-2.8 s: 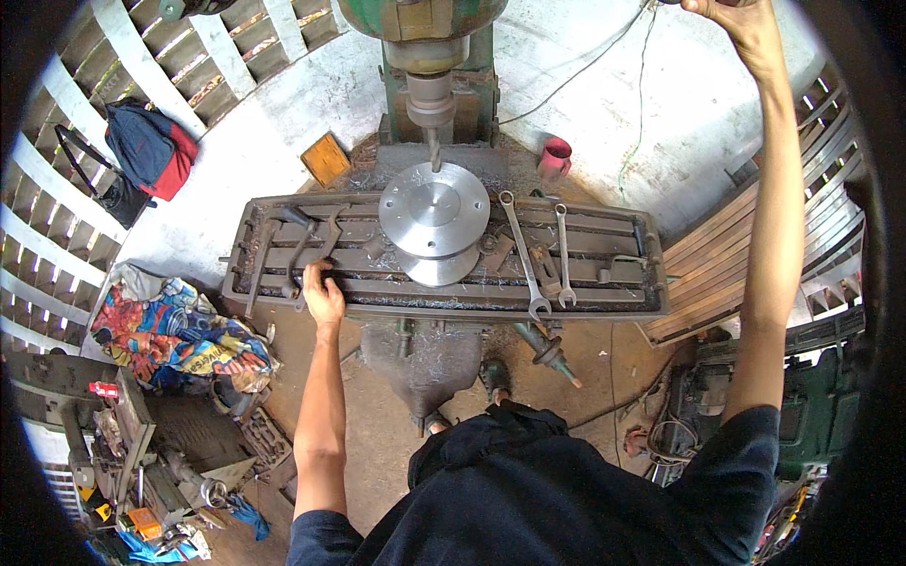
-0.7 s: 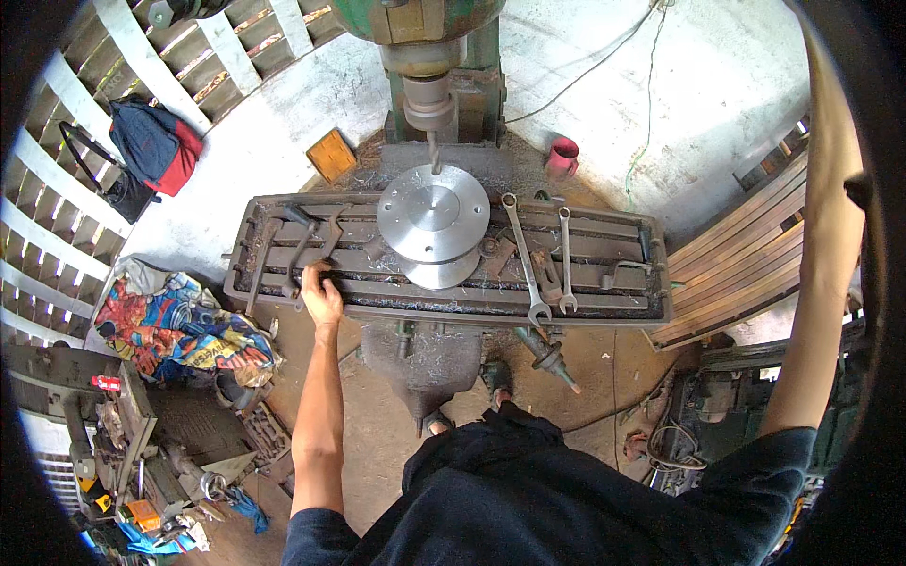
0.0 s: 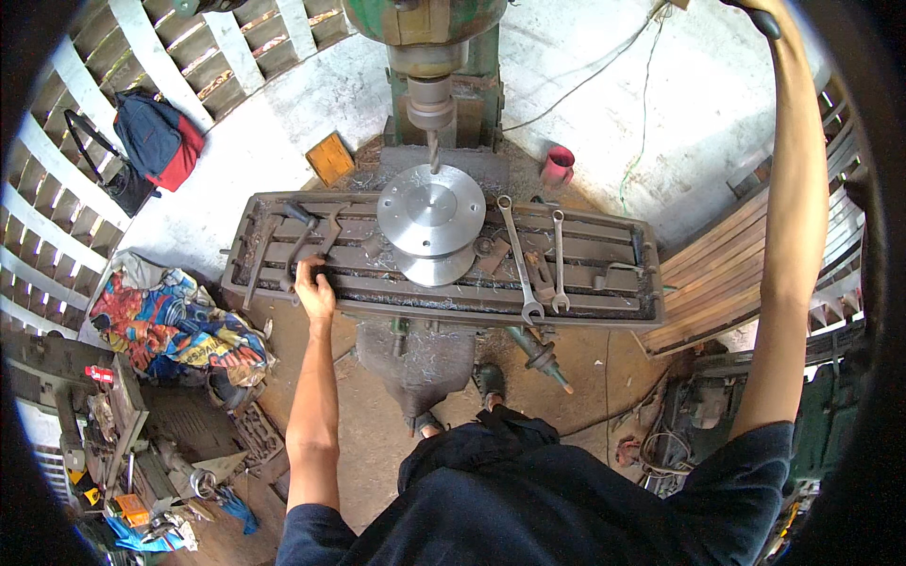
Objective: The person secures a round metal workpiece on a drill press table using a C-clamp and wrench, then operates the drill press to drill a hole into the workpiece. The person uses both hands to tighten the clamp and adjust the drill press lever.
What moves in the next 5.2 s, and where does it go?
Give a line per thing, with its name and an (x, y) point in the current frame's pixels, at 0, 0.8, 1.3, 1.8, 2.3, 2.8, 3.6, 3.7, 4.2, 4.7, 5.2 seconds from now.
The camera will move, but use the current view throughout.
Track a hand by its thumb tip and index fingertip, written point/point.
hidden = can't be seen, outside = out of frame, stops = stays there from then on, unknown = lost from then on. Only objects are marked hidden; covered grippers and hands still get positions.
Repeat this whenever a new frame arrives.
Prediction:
black drill press feed handle: (759, 18) (735, 18) (730, 17) outside outside outside outside outside (652, 1) hidden hidden
left hand: (318, 280)/(320, 264) (347, 393)/(340, 377) (367, 413)/(363, 397) (376, 425)/(374, 412) (379, 414)/(377, 401) (383, 434)/(382, 427) (386, 456)/(389, 448) (386, 455)/(389, 447) (392, 465)/(395, 459) stops

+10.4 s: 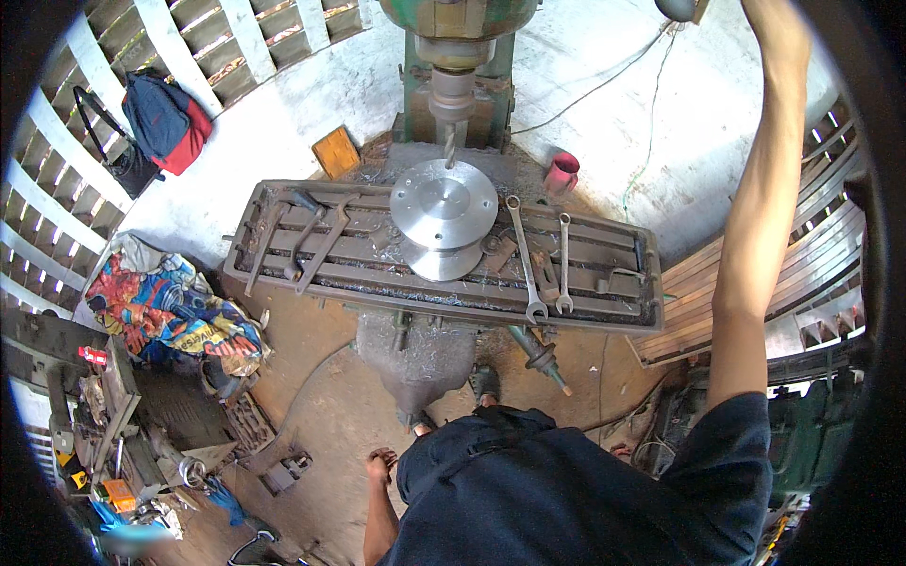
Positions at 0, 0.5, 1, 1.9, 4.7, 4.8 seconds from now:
black drill press feed handle: hidden (721, 9) (711, 14) (693, 23) hidden hidden

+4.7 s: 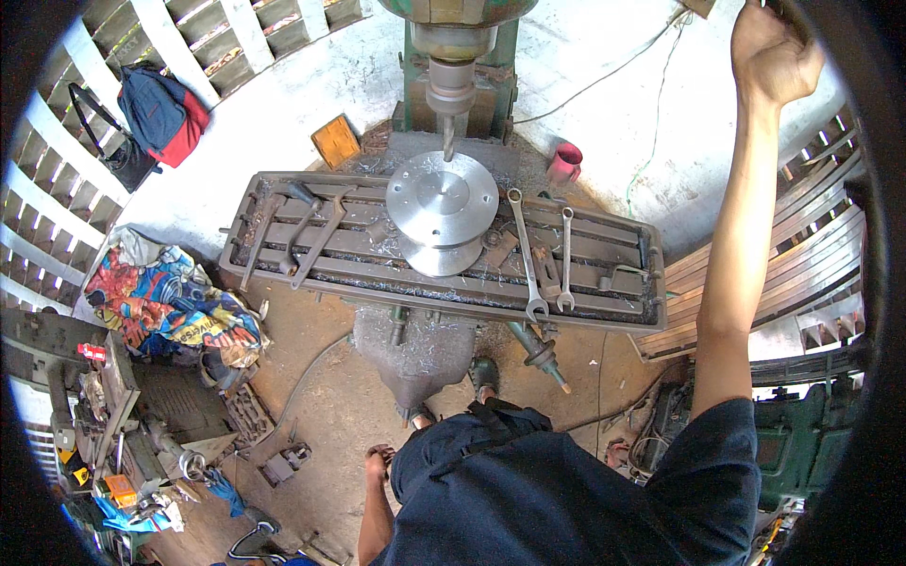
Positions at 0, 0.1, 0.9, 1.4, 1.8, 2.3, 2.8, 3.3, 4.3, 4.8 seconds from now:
black drill press feed handle: hidden hidden hidden hidden hidden (778, 11) hidden (783, 39) (769, 38) (769, 39)
left hand: (382, 452)/(386, 445) (381, 450)/(385, 444) (443, 315)/(435, 273) stops

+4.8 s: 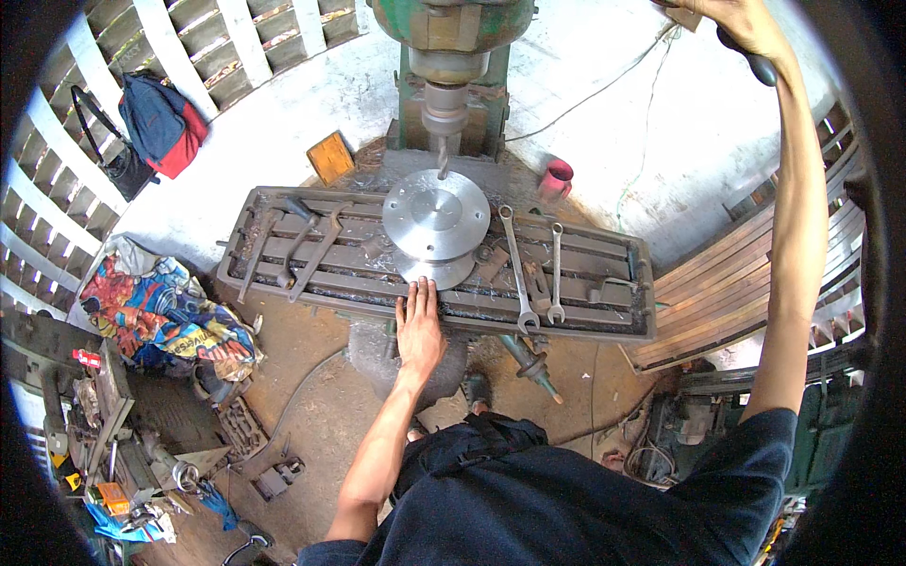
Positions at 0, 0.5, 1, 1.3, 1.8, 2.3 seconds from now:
black drill press feed handle: (746, 52) (742, 55) (739, 55) (736, 55) (733, 57) (719, 56)

